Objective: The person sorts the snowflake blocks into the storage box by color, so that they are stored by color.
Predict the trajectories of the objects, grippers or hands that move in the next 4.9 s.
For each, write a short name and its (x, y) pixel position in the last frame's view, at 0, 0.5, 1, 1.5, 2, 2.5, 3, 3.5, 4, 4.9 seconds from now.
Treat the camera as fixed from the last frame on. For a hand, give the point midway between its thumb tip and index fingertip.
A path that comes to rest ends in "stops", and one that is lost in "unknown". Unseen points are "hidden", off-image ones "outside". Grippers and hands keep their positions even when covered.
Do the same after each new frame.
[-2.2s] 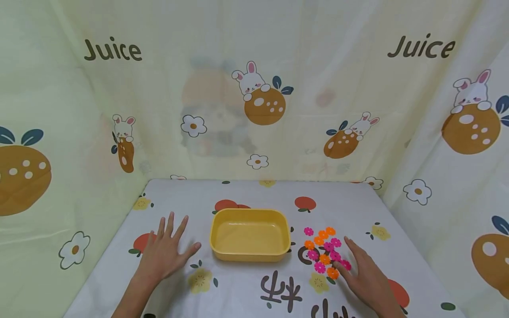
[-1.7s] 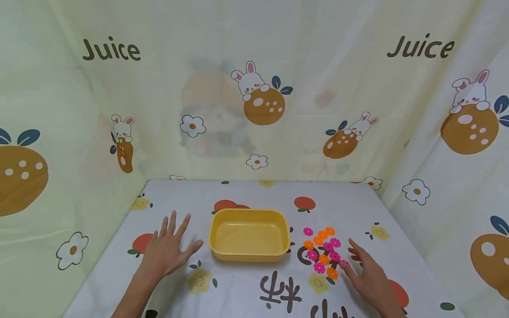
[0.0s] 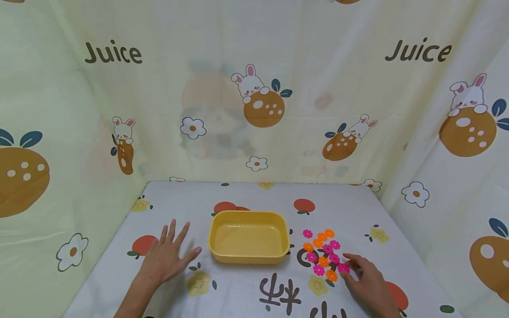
pink snowflake block: (344, 269) (346, 261) (345, 251) (339, 243) (325, 237) (306, 231) (287, 229) (271, 230) (264, 232) (255, 238)
right hand: (347, 261) (349, 253) (349, 245) (344, 237) (329, 232) (311, 228) (293, 226) (278, 227) (271, 229) (261, 235)

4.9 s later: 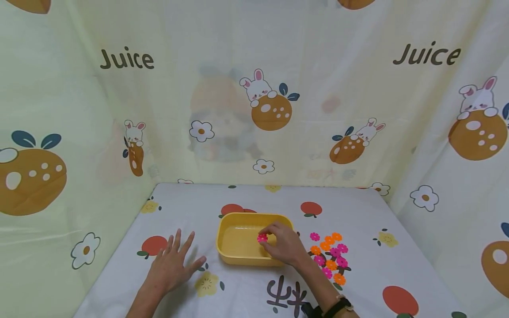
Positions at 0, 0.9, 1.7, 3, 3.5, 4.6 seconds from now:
pink snowflake block: (262, 239) (231, 245) (230, 249) stops
right hand: (268, 237) (237, 244) (236, 247) (274, 218) (312, 217) (348, 235)

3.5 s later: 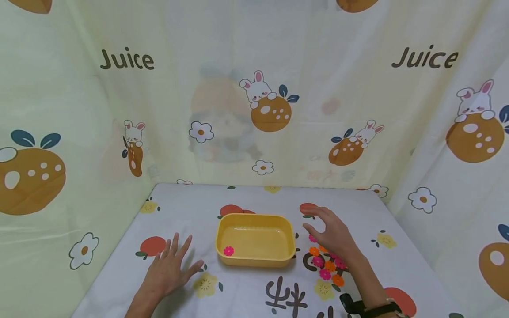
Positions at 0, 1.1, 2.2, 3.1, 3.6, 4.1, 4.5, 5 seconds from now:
pink snowflake block: (341, 249) (341, 249) (341, 249) (342, 251) (343, 247) (342, 243) (339, 240) (336, 239)
right hand: (311, 218) (346, 236) (346, 247) (346, 247) (346, 244) (345, 240) (342, 237) (340, 235)

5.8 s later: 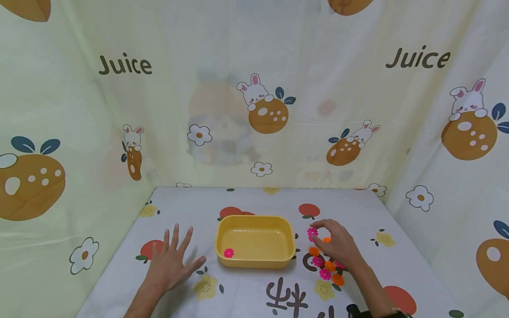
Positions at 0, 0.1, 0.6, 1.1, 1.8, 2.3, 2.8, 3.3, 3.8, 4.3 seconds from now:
pink snowflake block: (313, 232) (309, 232) (294, 233) (277, 234) (259, 237) (248, 240) (243, 244) (241, 250) stops
right hand: (318, 230) (314, 231) (300, 231) (282, 233) (265, 236) (255, 239) (249, 243) (247, 249) stops

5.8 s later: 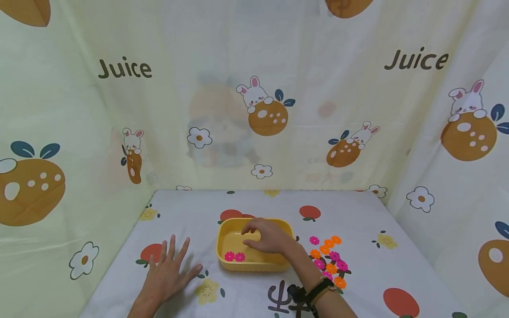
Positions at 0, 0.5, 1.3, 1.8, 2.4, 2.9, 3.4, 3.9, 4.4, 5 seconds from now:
right hand: (252, 236) (264, 232) (288, 227) (304, 228) (323, 229) (327, 230) (321, 231) (319, 235) stops

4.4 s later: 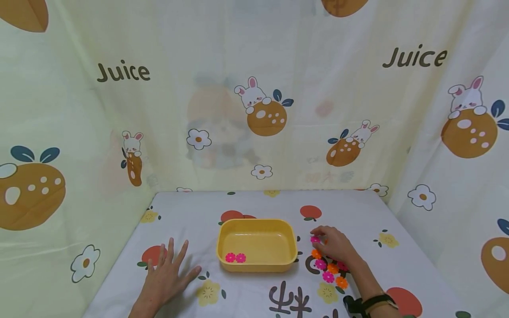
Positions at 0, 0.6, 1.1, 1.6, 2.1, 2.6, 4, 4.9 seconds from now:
pink snowflake block: (315, 240) (316, 240) (317, 241) (312, 232) (301, 228) (290, 231) (255, 250) (252, 251)
right hand: (318, 237) (318, 237) (320, 238) (315, 229) (304, 224) (294, 227) (261, 248) (257, 250)

